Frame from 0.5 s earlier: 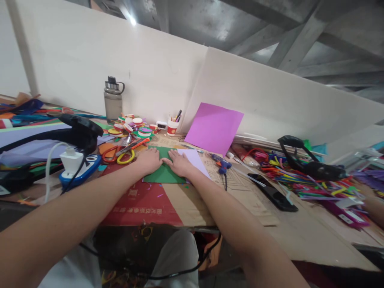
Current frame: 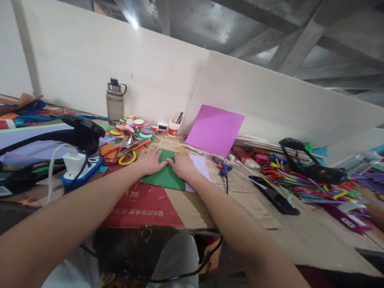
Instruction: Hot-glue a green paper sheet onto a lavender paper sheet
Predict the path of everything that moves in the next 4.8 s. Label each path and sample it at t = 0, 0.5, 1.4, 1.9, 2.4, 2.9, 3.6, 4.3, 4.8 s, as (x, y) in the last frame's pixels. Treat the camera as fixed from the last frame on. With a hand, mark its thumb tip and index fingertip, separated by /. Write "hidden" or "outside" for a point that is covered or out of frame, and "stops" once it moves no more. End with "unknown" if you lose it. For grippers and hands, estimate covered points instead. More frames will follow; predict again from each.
green paper sheet: (164, 170) (164, 170) (164, 170) (164, 170) (164, 170) (164, 170) (164, 170) (164, 166) (167, 158)
left hand: (166, 162)/(161, 152) (168, 162)/(161, 153) (167, 161)/(161, 151) (167, 160)/(159, 151) (164, 159)/(159, 151) (164, 163)/(166, 158) (164, 162)/(167, 157) (161, 155)/(164, 155) (164, 150)/(163, 155)
right hand: (167, 158)/(173, 158) (168, 160)/(171, 154) (170, 164)/(171, 166) (167, 161)/(173, 158) (160, 166)/(165, 159) (159, 168)/(164, 157) (158, 174)/(163, 157) (162, 183)/(163, 167) (165, 165)/(170, 173)

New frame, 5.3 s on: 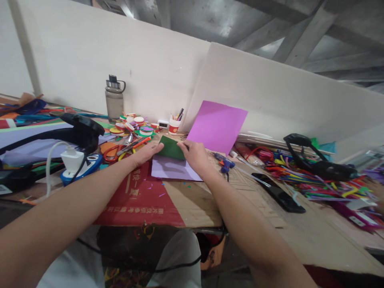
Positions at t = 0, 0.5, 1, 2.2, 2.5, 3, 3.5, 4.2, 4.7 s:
blue hot glue gun: (224, 162) (224, 162) (224, 162) (210, 138) (241, 107) (212, 120) (199, 134) (177, 154) (182, 153)
left hand: (168, 149)/(169, 150) (167, 150)/(166, 152) (165, 148)/(164, 152) (160, 147)/(153, 153) (162, 147)/(160, 151) (162, 147)/(159, 151) stops
right hand: (178, 143)/(180, 149) (170, 150)/(167, 148) (166, 156)/(164, 157) (215, 143)/(219, 141) (226, 122)/(231, 121) (206, 132)/(215, 124) (196, 145)/(195, 141) (180, 162)/(179, 155) (186, 161)/(186, 156)

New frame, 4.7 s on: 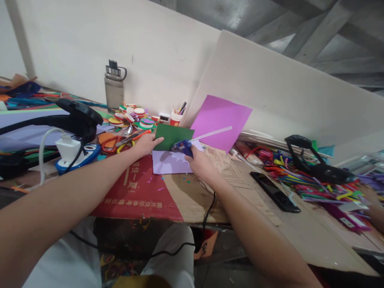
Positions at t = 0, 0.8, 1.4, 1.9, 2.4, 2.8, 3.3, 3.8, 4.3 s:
blue hot glue gun: (182, 147) (192, 147) (173, 149) (165, 148) (166, 149) (173, 151) (167, 151) (174, 149) (171, 149)
left hand: (163, 139)/(158, 147) (164, 139)/(159, 145) (163, 137)/(150, 143) (164, 136)/(153, 144) unknown
right hand: (186, 156)/(186, 151) (197, 155)/(197, 151) (176, 158)/(177, 153) (170, 157)/(170, 151) (171, 157)/(171, 152) (177, 159)/(177, 153) (171, 159)/(171, 155) (179, 158)/(179, 152) (173, 157)/(174, 152)

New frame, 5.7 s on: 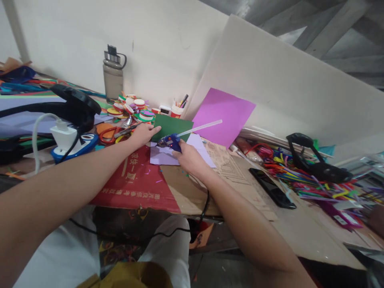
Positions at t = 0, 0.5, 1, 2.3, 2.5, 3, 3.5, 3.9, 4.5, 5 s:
blue hot glue gun: (170, 142) (172, 141) (179, 141) (194, 140) (190, 141) (184, 141) (179, 141) (178, 141) (194, 140) (195, 140)
right hand: (173, 151)/(173, 146) (175, 150)/(175, 145) (182, 150)/(181, 145) (195, 148)/(196, 146) (192, 150)/(192, 147) (187, 150)/(187, 144) (182, 150)/(182, 144) (182, 151)/(182, 145) (197, 148)/(199, 145) (199, 148)/(201, 145)

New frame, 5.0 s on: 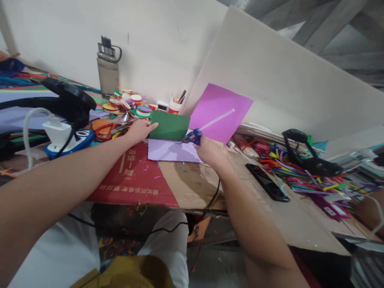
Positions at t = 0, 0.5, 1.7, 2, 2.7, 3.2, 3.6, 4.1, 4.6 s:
blue hot glue gun: (193, 137) (194, 138) (169, 137) (167, 137) (166, 137) (167, 138) (178, 138) (192, 138) (194, 136)
right hand: (197, 145)/(199, 142) (198, 146)/(199, 142) (171, 146)/(171, 141) (167, 146)/(167, 137) (168, 147)/(167, 137) (167, 147)/(166, 137) (180, 147)/(179, 141) (194, 146)/(195, 142) (196, 145)/(198, 141)

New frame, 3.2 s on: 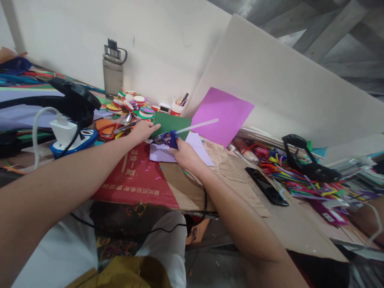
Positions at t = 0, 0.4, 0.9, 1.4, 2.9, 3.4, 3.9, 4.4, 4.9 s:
green paper sheet: (171, 126) (171, 126) (171, 128) (170, 128) (171, 139) (169, 144) (166, 149) stops
blue hot glue gun: (168, 139) (179, 139) (192, 140) (195, 138) hidden (220, 156) stops
left hand: (161, 126)/(149, 133) (160, 126)/(149, 133) (160, 126)/(148, 132) (160, 126)/(149, 133) (160, 149)/(162, 145) (166, 143)/(165, 147) (171, 153)/(167, 138) (171, 138)/(167, 138) (174, 143)/(172, 135)
right hand: (169, 148)/(168, 138) (181, 149)/(181, 142) (195, 148)/(196, 144) (197, 147)/(199, 143) unknown

